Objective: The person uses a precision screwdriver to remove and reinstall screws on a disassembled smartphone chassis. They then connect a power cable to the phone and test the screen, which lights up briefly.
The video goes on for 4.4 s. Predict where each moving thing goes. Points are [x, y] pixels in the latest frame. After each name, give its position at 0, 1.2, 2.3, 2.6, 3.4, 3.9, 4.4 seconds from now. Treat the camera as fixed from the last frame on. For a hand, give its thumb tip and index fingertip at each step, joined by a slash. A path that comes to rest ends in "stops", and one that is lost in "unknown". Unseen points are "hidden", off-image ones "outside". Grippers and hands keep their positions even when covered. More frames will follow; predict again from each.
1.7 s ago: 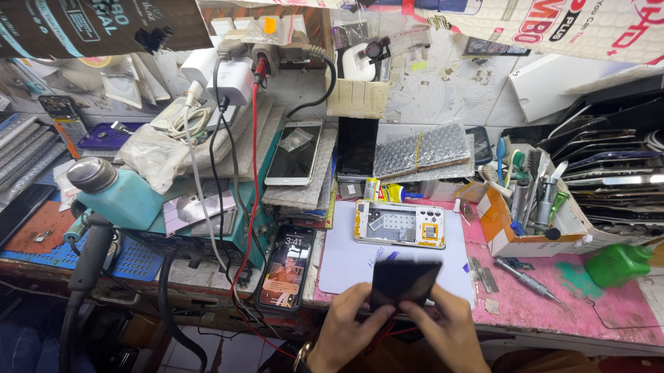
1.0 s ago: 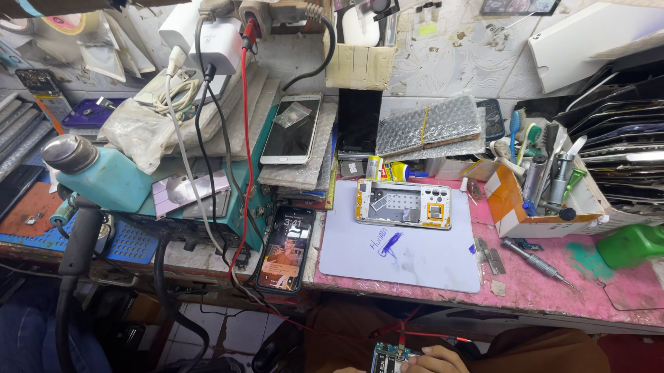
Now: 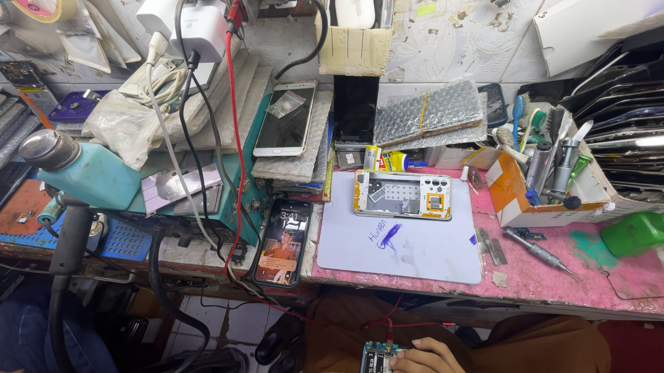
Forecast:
black smartphone with exposed back: [381, 358] [372, 364] [404, 258] [400, 245] [399, 248] [398, 249] [392, 245]
red charging cable: [390, 329] [382, 337] [395, 326] [395, 315] [399, 315] [398, 317] [395, 313]
left hand: [368, 368]/outside [358, 363]/[352, 372] [397, 242]/[393, 241] [398, 219]/[399, 219] [395, 228]/[395, 223] [392, 226]/[395, 221] [386, 220]/[386, 219]
right hand: [397, 370]/[395, 369] [391, 367]/[391, 368] [414, 240]/[406, 228] [408, 227]/[401, 217] [407, 229]/[399, 220] [402, 231]/[396, 222] [421, 313]/[434, 312]

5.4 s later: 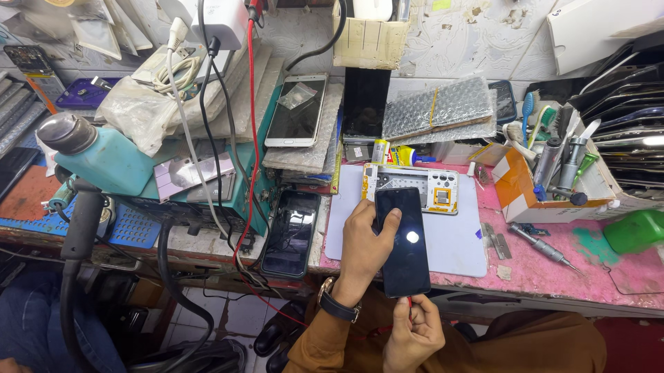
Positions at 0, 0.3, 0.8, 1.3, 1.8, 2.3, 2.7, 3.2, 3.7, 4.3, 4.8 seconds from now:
black smartphone with exposed back: [404, 241] [402, 241] [402, 241] [424, 247] [406, 205] [392, 198] [393, 199] [392, 197] [392, 197] [395, 196] [407, 207]
red charging cable: [410, 304] [408, 303] [398, 320] [439, 327] [449, 315] [438, 279] [426, 269] [420, 258] [421, 257] [420, 255] [421, 275]
left hand: [397, 211]/[387, 219] [398, 210]/[388, 221] [396, 212]/[391, 216] [420, 258]/[423, 224] [405, 228]/[406, 203] [397, 218]/[391, 186] [405, 229]/[393, 187] [405, 230]/[391, 190] [408, 233]/[391, 184] [410, 235]/[391, 182] [417, 253]/[410, 197]
right hand: [402, 300]/[409, 295] [407, 302]/[408, 299] [413, 299]/[395, 296] [425, 297]/[415, 307] [443, 299]/[443, 269] [430, 277]/[439, 249] [418, 267]/[421, 268] [414, 261]/[420, 251] [415, 259]/[422, 251] [414, 256]/[418, 247] [426, 260]/[439, 240]

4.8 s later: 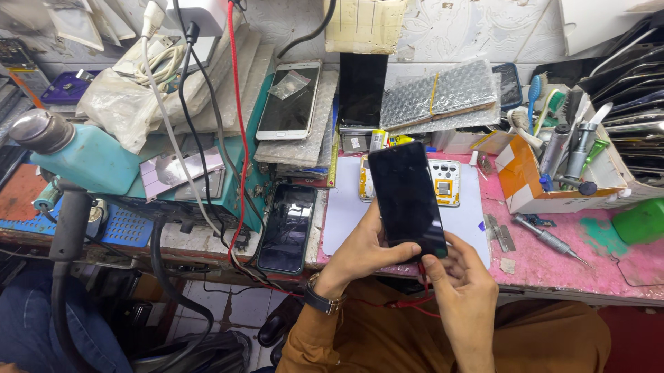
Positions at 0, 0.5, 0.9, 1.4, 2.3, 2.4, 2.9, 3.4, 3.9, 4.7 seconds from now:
black smartphone with exposed back: [408, 202] [444, 240] [426, 258] [417, 262] [412, 251] [412, 249] [410, 249] [406, 243] stops
red charging cable: [423, 273] [419, 300] [412, 311] [415, 317] [416, 312] [415, 311] [414, 311] [419, 306] stops
left hand: [418, 250]/[411, 191] [424, 280]/[423, 235] [420, 252]/[425, 228] [410, 235]/[413, 232] [400, 221]/[405, 214] [406, 228]/[406, 211] [406, 230]/[395, 196] [397, 221]/[376, 189] stops
right hand: [428, 258]/[442, 236] [462, 217]/[457, 203] [435, 237]/[434, 224] [426, 239]/[423, 227] [408, 246]/[405, 246] [410, 244]/[406, 241] [407, 244]/[406, 243] [425, 233]/[427, 255] [426, 245]/[420, 240] [425, 246]/[418, 242]

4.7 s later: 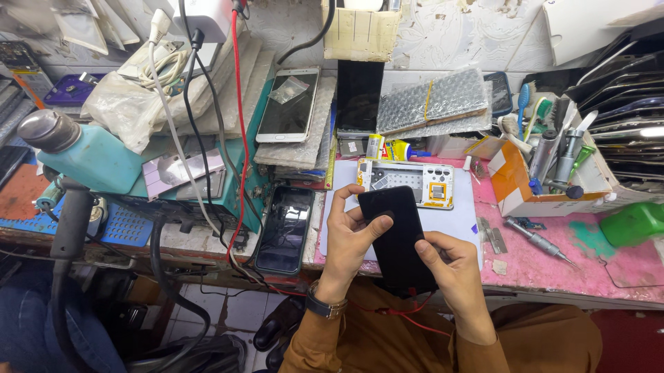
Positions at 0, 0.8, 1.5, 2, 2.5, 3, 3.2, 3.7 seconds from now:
left hand: [389, 218]/[366, 189] [384, 216]/[391, 218] [384, 216]/[390, 220] [381, 210]/[387, 203] [379, 208]/[387, 206] [381, 208]/[388, 205] [384, 208]/[393, 206] [388, 208]/[394, 205]

